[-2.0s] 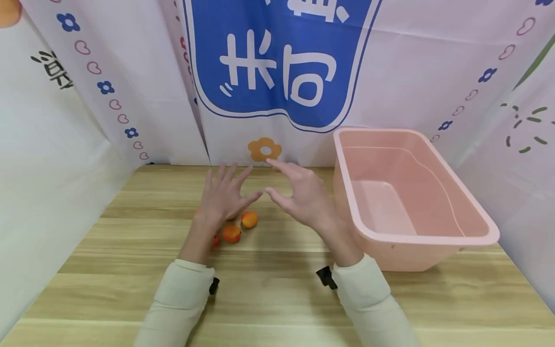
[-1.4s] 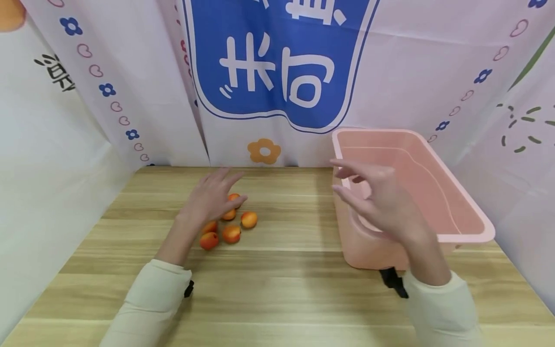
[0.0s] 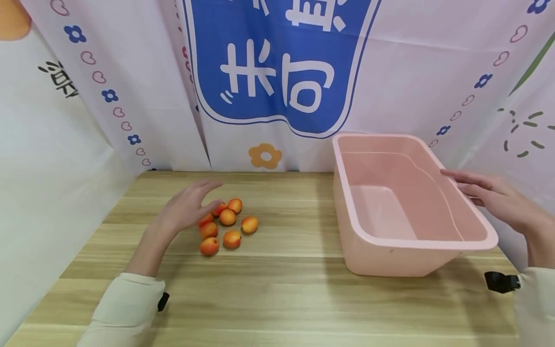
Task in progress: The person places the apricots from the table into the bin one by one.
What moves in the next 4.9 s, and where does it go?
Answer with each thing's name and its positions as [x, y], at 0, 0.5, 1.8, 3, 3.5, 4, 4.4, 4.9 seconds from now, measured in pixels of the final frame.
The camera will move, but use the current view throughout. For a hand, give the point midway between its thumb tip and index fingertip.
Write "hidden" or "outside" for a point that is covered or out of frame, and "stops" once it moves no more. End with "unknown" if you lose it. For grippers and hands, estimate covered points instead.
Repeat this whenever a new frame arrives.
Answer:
orange apricot: [235, 205] [235, 205] [237, 203] [286, 172] [318, 164] [353, 165] [383, 176] [402, 184]
left hand: [216, 193] [218, 195] [233, 200] [280, 173] [312, 163] [347, 164] [378, 176] [398, 184]

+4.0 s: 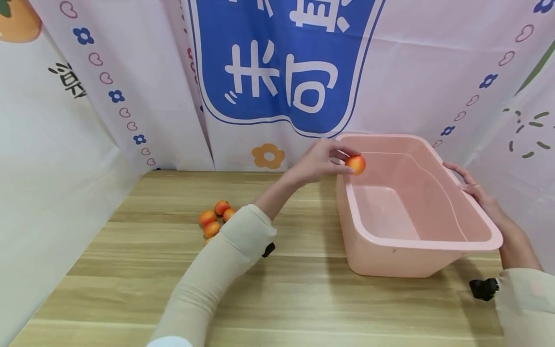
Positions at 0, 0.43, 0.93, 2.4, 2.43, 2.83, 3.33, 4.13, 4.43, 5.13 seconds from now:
orange apricot: [356, 165] [387, 176] [405, 184] [394, 195] [393, 195] [386, 208] [369, 218] stops
left hand: [350, 164] [381, 176] [402, 184] [393, 197] [392, 197] [390, 200] [397, 203] [364, 180] [333, 173] [252, 179]

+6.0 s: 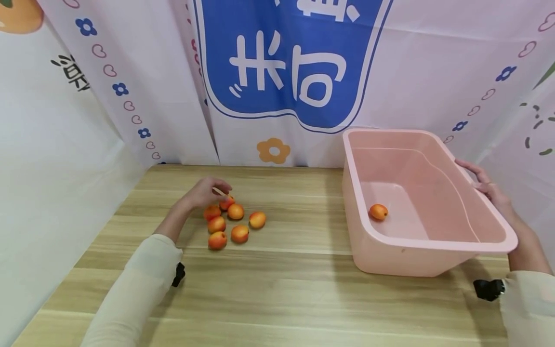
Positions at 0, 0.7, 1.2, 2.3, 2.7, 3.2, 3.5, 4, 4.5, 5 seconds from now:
orange apricot: [226, 202] [227, 202] [235, 188] [285, 168] [303, 165] [325, 161] [338, 160] [364, 158] [387, 162] [396, 168]
left hand: [223, 195] [224, 195] [231, 184] [279, 165] [297, 161] [320, 157] [331, 155] [358, 153] [382, 157] [394, 165]

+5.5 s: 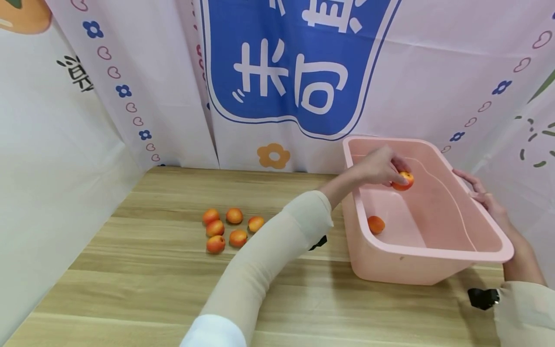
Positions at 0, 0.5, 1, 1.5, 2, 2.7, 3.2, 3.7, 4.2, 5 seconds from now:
orange apricot: [403, 180] [405, 187] [402, 193] [402, 193] [393, 197] [394, 225] stops
left hand: [401, 179] [405, 185] [402, 191] [403, 192] [396, 194] [391, 191] [388, 177] [351, 161] [307, 164] [241, 183]

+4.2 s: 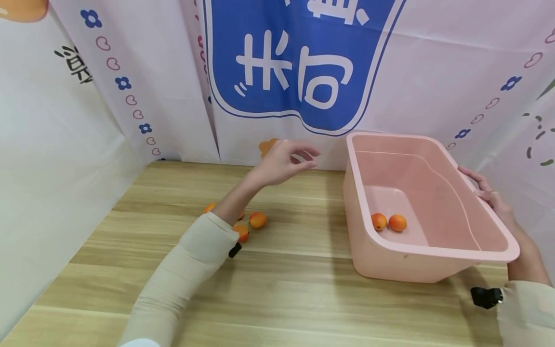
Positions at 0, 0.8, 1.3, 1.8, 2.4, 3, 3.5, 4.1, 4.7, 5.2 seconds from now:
orange apricot: [211, 210] [211, 210] [211, 210] [211, 210] [210, 212] [212, 206] [226, 190] [255, 180] [295, 169] [333, 158]
left hand: [310, 161] [243, 179] [218, 196] [213, 202] [209, 206] [210, 199] [223, 186] [249, 178] [290, 169] [329, 159]

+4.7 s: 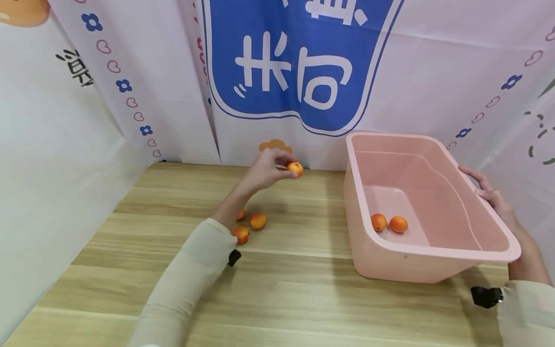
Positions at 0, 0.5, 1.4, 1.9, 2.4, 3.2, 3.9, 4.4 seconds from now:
orange apricot: [295, 170] [332, 158] [399, 165] [418, 172] [422, 178] [408, 185] [393, 188] [379, 207]
left hand: [290, 169] [328, 159] [395, 164] [415, 172] [419, 177] [405, 185] [396, 187] [390, 187]

